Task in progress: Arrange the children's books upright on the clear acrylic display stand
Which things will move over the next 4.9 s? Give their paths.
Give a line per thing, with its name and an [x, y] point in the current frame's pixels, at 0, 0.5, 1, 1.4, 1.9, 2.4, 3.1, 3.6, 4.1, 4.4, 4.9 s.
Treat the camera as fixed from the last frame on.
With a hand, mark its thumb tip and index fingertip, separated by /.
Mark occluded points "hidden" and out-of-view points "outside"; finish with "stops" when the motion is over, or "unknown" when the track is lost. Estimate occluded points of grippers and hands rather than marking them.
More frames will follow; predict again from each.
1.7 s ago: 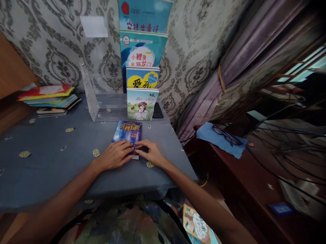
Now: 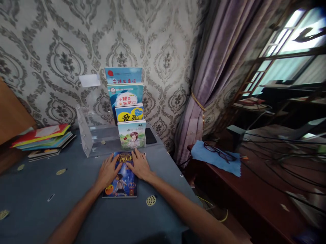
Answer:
dark blue book with gold title: [121, 173] [121, 173] [120, 173] [120, 170] [125, 158] [125, 163] [134, 151] [136, 132] [131, 131] stops
right hand: [127, 163]/[131, 152] [120, 190]/[126, 166] [121, 193]/[126, 163] [128, 173]/[129, 164] [141, 164]/[136, 153] [144, 164]/[138, 157] [146, 153]/[142, 145] [146, 134]/[142, 129] [143, 132]/[141, 131] [142, 134]/[141, 133] [143, 137]/[142, 136]

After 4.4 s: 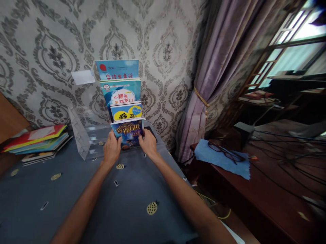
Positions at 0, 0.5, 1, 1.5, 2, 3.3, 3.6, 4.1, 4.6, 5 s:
left hand: [120, 137]/[116, 131] [120, 138]/[116, 131] [120, 139]/[117, 130] [119, 139]/[117, 132] [119, 139]/[117, 131] [118, 139]/[118, 130] [118, 139]/[117, 131] [118, 141]/[117, 130] [112, 156]/[116, 148] [117, 160]/[122, 155]
right hand: [141, 135]/[140, 133] [141, 138]/[141, 136] [142, 138]/[142, 129] [143, 139]/[140, 131] [142, 140]/[140, 132] [142, 140]/[142, 128] [142, 141]/[141, 128] [142, 143]/[142, 132] [140, 159]/[136, 150] [137, 162]/[132, 158]

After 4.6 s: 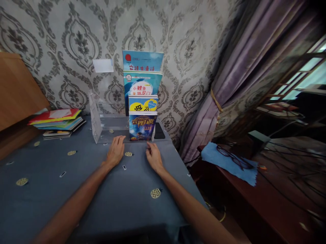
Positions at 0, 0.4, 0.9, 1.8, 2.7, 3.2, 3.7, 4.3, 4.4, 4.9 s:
left hand: [123, 143]/[127, 136] [127, 148]/[132, 144] [129, 124]/[127, 115] [132, 123]/[132, 112] unknown
right hand: [148, 150]/[145, 142] [145, 152]/[140, 148] [152, 129]/[158, 119] [149, 125]/[155, 113] [128, 162]/[123, 154] [128, 162]/[122, 156] unknown

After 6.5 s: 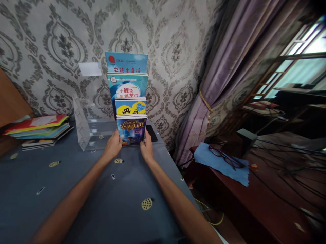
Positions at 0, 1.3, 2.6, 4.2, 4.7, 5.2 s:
left hand: [120, 138]/[122, 130] [121, 129]/[118, 116] [91, 152]/[95, 152] unknown
right hand: [142, 143]/[144, 128] [142, 136]/[145, 122] [116, 168]/[111, 159] [95, 183]/[91, 178] unknown

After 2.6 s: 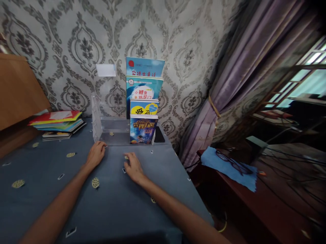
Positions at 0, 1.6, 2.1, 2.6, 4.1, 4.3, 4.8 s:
thin red book with white text panel: [55, 116] [55, 116] [54, 116] [54, 116] [67, 156] [69, 159] [79, 167]
right hand: [127, 163]/[123, 155] [108, 175]/[104, 171] unknown

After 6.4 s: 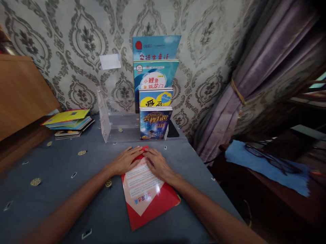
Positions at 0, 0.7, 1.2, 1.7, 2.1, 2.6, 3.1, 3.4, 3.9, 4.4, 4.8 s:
thin red book with white text panel: [145, 185] [150, 182] [151, 181] [151, 181] [151, 181] [151, 181] [150, 179] [147, 171] stops
left hand: [139, 160]/[144, 151] [142, 153]/[146, 149] [131, 160]/[134, 156] [131, 161]/[134, 157] [131, 161]/[134, 158] [131, 161]/[134, 157] [134, 163]/[134, 156] [133, 157]/[136, 152] [161, 173]/[167, 167] [169, 204]/[182, 201] [164, 204]/[177, 200]
right hand: [147, 159]/[140, 156] [150, 155]/[146, 149] [148, 157]/[144, 152] [139, 159]/[133, 152] [150, 153]/[146, 147] [152, 153]/[147, 147] [156, 151]/[150, 146] stops

